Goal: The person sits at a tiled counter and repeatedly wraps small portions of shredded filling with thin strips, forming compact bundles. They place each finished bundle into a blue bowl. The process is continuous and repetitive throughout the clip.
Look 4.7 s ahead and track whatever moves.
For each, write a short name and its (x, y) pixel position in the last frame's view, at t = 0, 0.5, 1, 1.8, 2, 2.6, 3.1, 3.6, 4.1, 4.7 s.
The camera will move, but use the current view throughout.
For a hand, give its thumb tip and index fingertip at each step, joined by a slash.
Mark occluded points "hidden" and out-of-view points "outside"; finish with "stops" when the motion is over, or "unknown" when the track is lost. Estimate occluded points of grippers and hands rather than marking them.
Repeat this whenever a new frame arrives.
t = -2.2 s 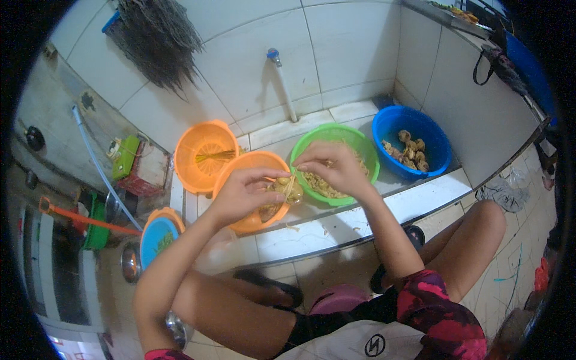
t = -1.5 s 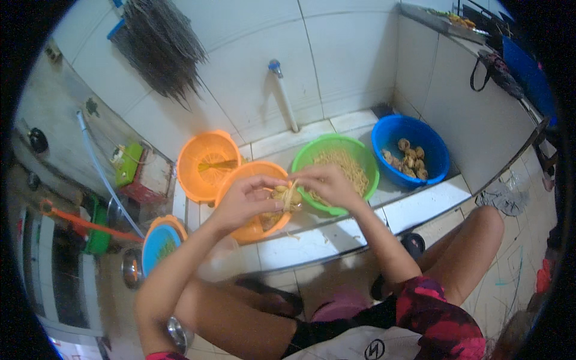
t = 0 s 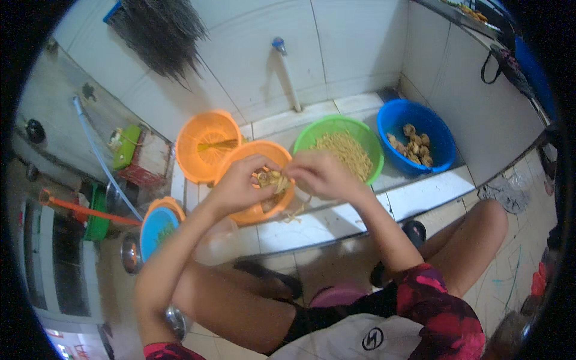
small food bundle wrapped with pale strips: (270, 180) (263, 169) (266, 165) (273, 158) (279, 174) (275, 177) (275, 157) (270, 159) (274, 163) (273, 164)
left hand: (274, 187)/(275, 170) (272, 177)/(269, 161) (271, 169)/(266, 157) (268, 167)/(273, 149) (273, 181)/(278, 161) (267, 185)/(273, 159) (264, 156)/(271, 149) (260, 150)/(271, 147) (266, 151)/(277, 152) (268, 155)/(278, 156)
right hand: (293, 177)/(290, 174) (289, 181)/(287, 178) (281, 192)/(282, 191) (305, 168)/(303, 163) (307, 158)/(301, 148) (289, 171)/(282, 169) (294, 163)/(290, 153) (287, 164)/(286, 157) (287, 164)/(287, 157) (282, 172)/(283, 165)

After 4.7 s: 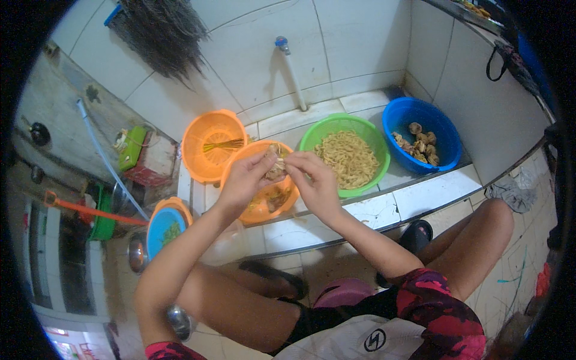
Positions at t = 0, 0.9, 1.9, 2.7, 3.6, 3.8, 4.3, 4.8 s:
small food bundle wrapped with pale strips: (277, 164) (279, 163) (288, 169) (284, 172) (288, 170) (285, 165) (282, 163) (284, 174)
left hand: (272, 155)/(282, 156) (274, 153)/(284, 155) (284, 162)/(292, 170) (282, 160)/(290, 171) (285, 170)/(293, 169) (283, 165)/(292, 163) (280, 163)/(287, 160) (279, 170)/(285, 168)
right hand: (286, 172)/(288, 165) (287, 172)/(290, 165) (284, 182)/(290, 177) (287, 184)/(288, 177) (287, 182)/(292, 176) (290, 177)/(294, 171) (288, 173)/(291, 170) (292, 177)/(289, 177)

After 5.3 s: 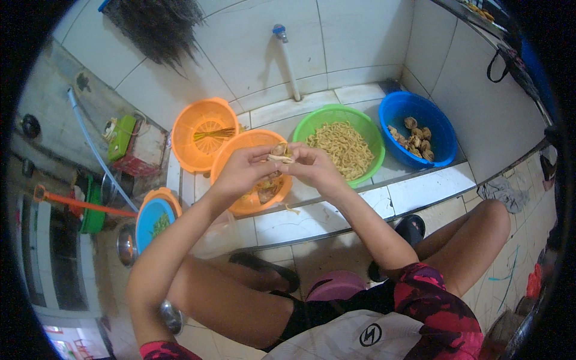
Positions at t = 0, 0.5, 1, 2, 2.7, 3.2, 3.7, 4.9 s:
small food bundle wrapped with pale strips: (280, 156) (270, 149) (277, 153) (276, 162) (284, 155) (264, 132) (265, 123) (253, 138)
left hand: (279, 163)/(281, 151) (271, 156)/(268, 140) (276, 161)/(277, 145) (280, 174)/(273, 156) (270, 169)/(277, 152) (268, 137)/(264, 124) (273, 129)/(274, 115) (259, 145)/(258, 130)
right hand: (281, 168)/(286, 167) (288, 168)/(288, 162) (287, 156)/(288, 150) (288, 163)/(291, 154) (286, 169)/(294, 162) (330, 131)/(329, 123) (345, 125)/(351, 125) (343, 156)/(346, 151)

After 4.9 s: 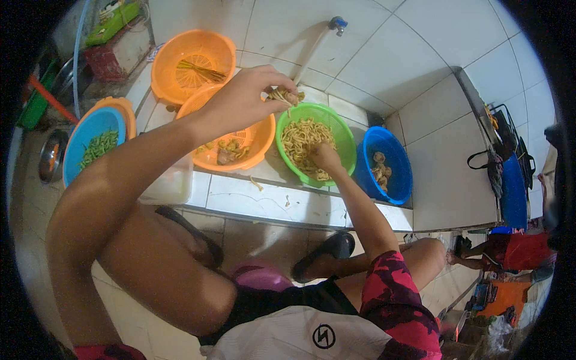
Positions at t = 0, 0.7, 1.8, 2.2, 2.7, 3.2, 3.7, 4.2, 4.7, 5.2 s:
small food bundle wrapped with pale strips: (283, 95) (298, 103) (280, 105) (281, 106) (285, 104) (279, 105) (277, 107) (280, 105) (284, 111) (281, 116)
long thin pale strip: hidden hidden hidden hidden (389, 54) (351, 95) hidden hidden hidden hidden
left hand: (286, 106)/(292, 92) (303, 112)/(307, 100) (283, 115)/(288, 101) (283, 118)/(287, 105) (284, 115)/(289, 102) (281, 115)/(286, 100) (279, 118)/(284, 103) (282, 115)/(286, 99) stops
right hand: (311, 154)/(315, 152) (334, 135)/(335, 131) (314, 150)/(318, 150) (345, 122)/(342, 129) (411, 33)/(408, 33) (375, 96)/(367, 92) (303, 138)/(309, 136) (321, 135)/(319, 135) (326, 148)/(317, 136) (321, 142)/(319, 135)

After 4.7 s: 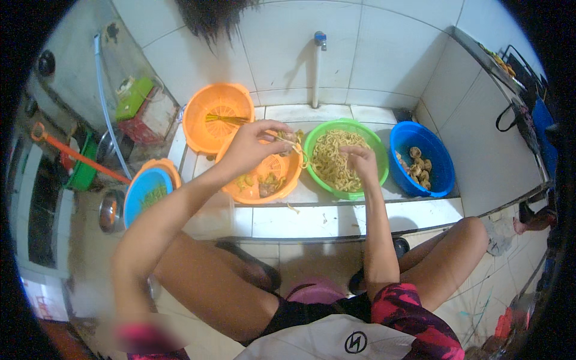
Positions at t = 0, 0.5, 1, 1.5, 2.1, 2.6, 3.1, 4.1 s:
small food bundle wrapped with pale strips: (290, 141) (288, 146) (305, 148) (303, 152) (299, 157) (309, 161) (286, 147) (295, 167)
long thin pale strip: hidden hidden hidden hidden (329, 166) (319, 159) (302, 167) (311, 170)
left hand: (288, 147)/(289, 132) (287, 144)/(290, 132) (305, 150)/(307, 138) (338, 161)/(336, 142) (300, 170)/(303, 145) (301, 171)/(307, 150) (284, 157)/(284, 136) (295, 174)/(295, 157)
right hand: (352, 160)/(341, 151) (340, 156)/(338, 150) (324, 157)/(320, 150) (347, 150)/(350, 150) (327, 169)/(321, 158) (317, 153)/(313, 148) (307, 174)/(306, 165) (318, 170)/(317, 164)

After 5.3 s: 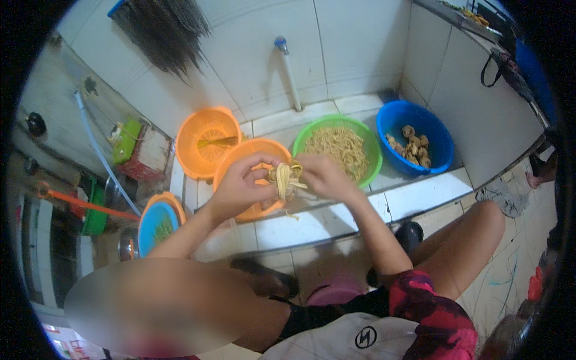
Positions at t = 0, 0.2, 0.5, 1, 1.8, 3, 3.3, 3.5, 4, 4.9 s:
small food bundle wrapped with pale strips: (285, 178) (266, 158) (278, 182) (277, 165) (286, 199) (281, 198) (275, 177) (274, 169) (265, 162) (260, 153)
long thin pale strip: (284, 180) (270, 176) (297, 188) (277, 171) (290, 189) (280, 196) (273, 177) (272, 166) (266, 162) (263, 155)
left hand: (280, 189)/(281, 168) (265, 168)/(259, 152) (275, 190)/(276, 169) (269, 173)/(267, 157) (276, 211)/(284, 187) (267, 209)/(276, 188) (260, 183)/(261, 169) (261, 169)/(264, 165) (265, 167)/(264, 156) (263, 153)/(268, 147)
right hand: (295, 175)/(295, 172) (280, 196)/(280, 195) (295, 178)/(296, 172) (284, 185)/(284, 186) (298, 171)/(293, 166) (284, 182)/(282, 187) (287, 163)/(280, 164) (287, 163)/(285, 160) (278, 175)/(276, 170) (276, 172)/(275, 166)

